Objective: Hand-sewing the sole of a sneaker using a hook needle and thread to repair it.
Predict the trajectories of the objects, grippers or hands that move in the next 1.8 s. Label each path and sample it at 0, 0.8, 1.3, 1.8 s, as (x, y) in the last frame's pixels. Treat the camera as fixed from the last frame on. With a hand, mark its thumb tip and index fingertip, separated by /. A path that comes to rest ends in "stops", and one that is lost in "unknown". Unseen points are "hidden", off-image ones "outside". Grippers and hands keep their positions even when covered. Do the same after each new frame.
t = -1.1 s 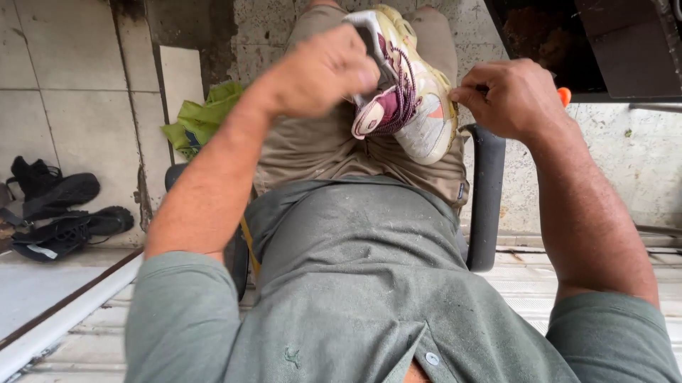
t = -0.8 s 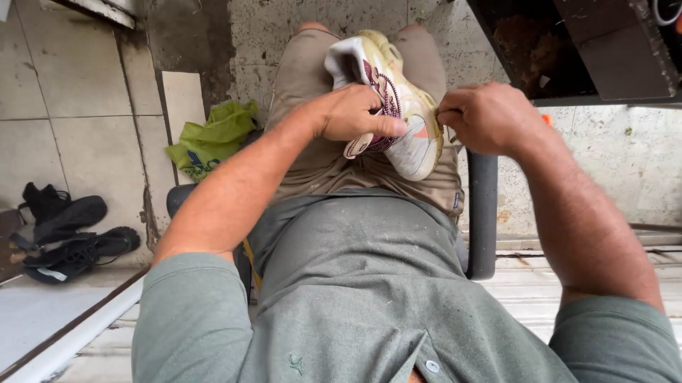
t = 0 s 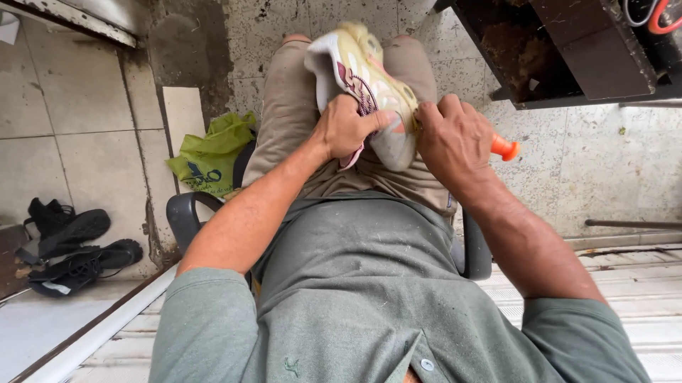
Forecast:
white sneaker with maroon laces: (370, 94) (360, 88) (362, 108) (362, 104)
orange-handled hook needle: (497, 146) (550, 109) (401, 199) (401, 199)
tan sewing thread: hidden (414, 106) (412, 121) (414, 111)
left hand: (398, 114)/(383, 113) (369, 89)/(365, 99) (364, 95)/(365, 98) (367, 98)/(361, 103)
right hand: (429, 118)/(431, 121) (418, 113)/(473, 115) (413, 152)/(417, 149) (437, 97)/(453, 90)

